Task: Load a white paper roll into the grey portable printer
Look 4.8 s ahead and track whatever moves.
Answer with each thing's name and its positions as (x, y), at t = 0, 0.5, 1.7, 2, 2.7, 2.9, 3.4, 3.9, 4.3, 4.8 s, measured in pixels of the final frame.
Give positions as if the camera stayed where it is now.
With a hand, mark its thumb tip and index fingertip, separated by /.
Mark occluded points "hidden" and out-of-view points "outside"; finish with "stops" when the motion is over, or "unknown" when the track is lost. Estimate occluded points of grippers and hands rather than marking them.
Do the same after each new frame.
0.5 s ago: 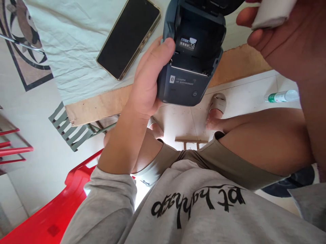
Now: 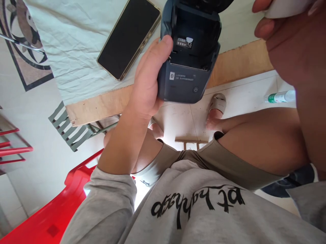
grey portable printer: (188, 53) (185, 60) (189, 52) (191, 49) (197, 50) (195, 51) stops
black smartphone: (128, 37) (128, 37) (128, 37) (128, 37) (128, 37) (135, 27) (139, 32) (127, 46) stops
white paper roll: (288, 7) (211, 15) (191, 60) (191, 79) (192, 77) (191, 77) stops
left hand: (163, 27)/(190, 36) (157, 20)/(179, 54) (186, 62)/(180, 30) (186, 56)/(182, 29) unknown

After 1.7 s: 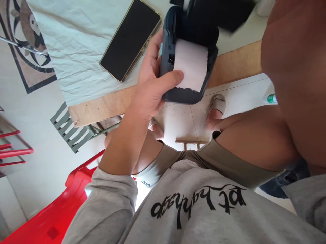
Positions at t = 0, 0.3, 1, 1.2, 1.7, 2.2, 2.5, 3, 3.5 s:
grey portable printer: (188, 54) (190, 52) (195, 52) (194, 53) stops
black smartphone: (130, 40) (130, 40) (130, 40) (137, 32) (140, 36) (129, 49) stops
white paper roll: (191, 62) (190, 80) (192, 78) (190, 78) stops

